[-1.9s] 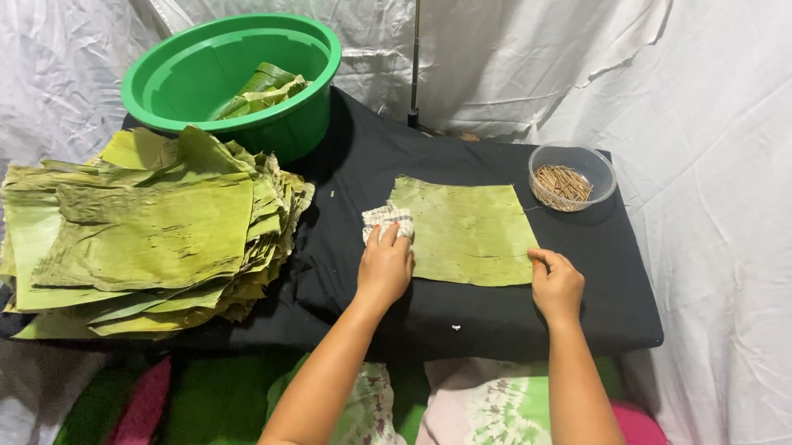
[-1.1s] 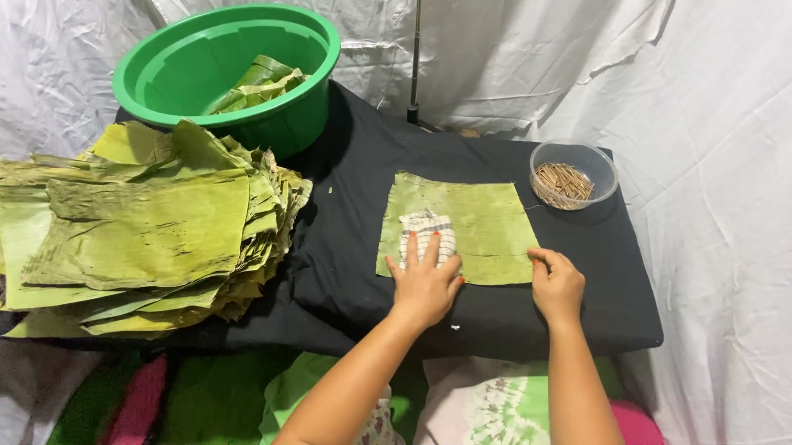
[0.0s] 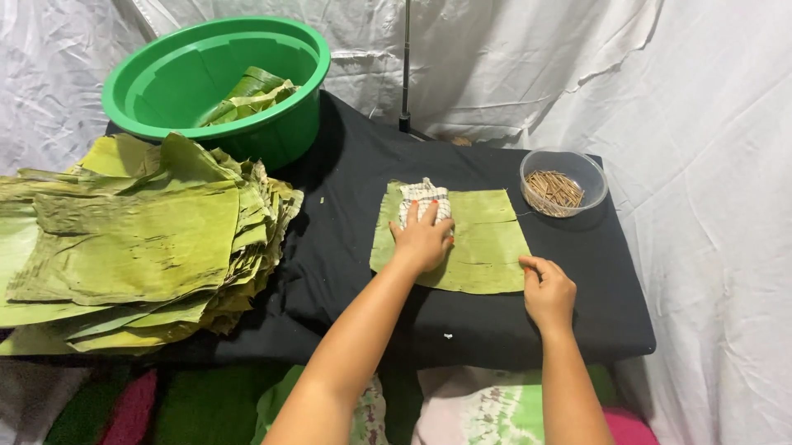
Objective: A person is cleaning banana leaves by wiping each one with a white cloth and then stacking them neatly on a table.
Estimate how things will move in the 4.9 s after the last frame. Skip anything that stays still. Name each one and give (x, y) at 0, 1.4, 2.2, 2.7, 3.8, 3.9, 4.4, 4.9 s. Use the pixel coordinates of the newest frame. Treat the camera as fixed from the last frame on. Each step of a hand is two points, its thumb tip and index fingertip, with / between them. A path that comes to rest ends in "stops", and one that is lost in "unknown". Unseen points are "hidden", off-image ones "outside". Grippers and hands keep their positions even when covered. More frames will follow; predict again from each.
white checked cloth: (424, 206) (410, 246) (316, 232) (318, 240) stops
rectangular green banana leaf: (450, 239) (450, 239) (450, 239) (450, 239) (444, 260) (448, 263) (461, 265) (457, 246)
left hand: (450, 239)/(450, 225) (442, 284)/(438, 266) (343, 256)/(343, 245) (373, 275)/(382, 267) (359, 275)/(368, 247) (361, 276)/(373, 257) (379, 276)/(384, 276) (376, 268)/(379, 257)
right hand: (531, 273)/(519, 261) (529, 273)/(518, 263) (529, 275)/(518, 265) (531, 273)/(524, 259) (537, 289)/(530, 284) (540, 290)/(535, 286) (564, 281)/(557, 281) (542, 205)/(542, 214)

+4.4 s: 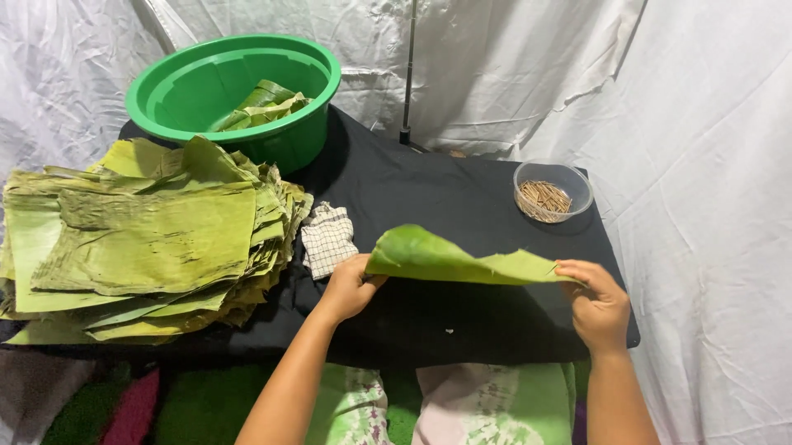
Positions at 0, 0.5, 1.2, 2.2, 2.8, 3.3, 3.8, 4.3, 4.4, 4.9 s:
white checked cloth: (328, 240) (328, 240) (328, 240) (328, 240) (326, 238) (398, 226) (450, 253) (412, 243) (399, 240) (447, 228)
rectangular green banana leaf: (464, 261) (459, 245) (450, 259) stops
left hand: (385, 273)/(390, 273) (382, 268)/(384, 257) (397, 265)/(382, 252) (381, 231)/(387, 198) (362, 271)/(353, 244) (401, 257)/(412, 236) (479, 289)/(475, 264) (439, 275)/(436, 251) (419, 270)/(421, 249) (460, 253)/(467, 237)
right hand: (560, 276)/(554, 275) (538, 208)/(538, 216) (496, 259)/(501, 244) (497, 257)/(501, 245) (503, 267)/(500, 257) stops

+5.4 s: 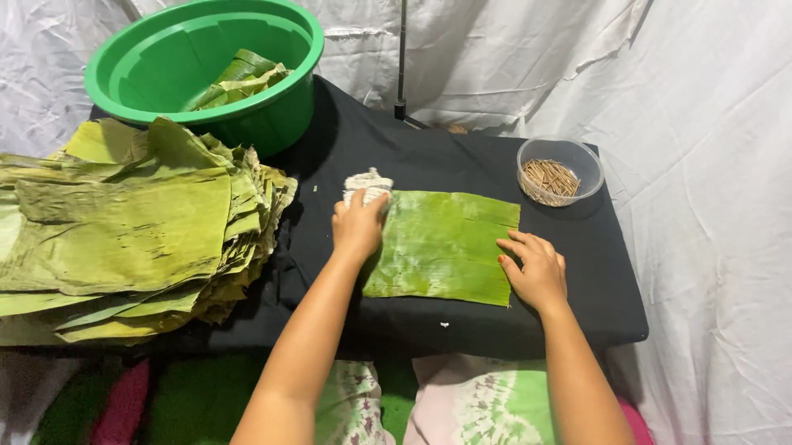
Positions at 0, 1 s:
white checked cloth: (368, 194) (408, 195)
left hand: (379, 214)/(387, 199) (425, 222)/(425, 201)

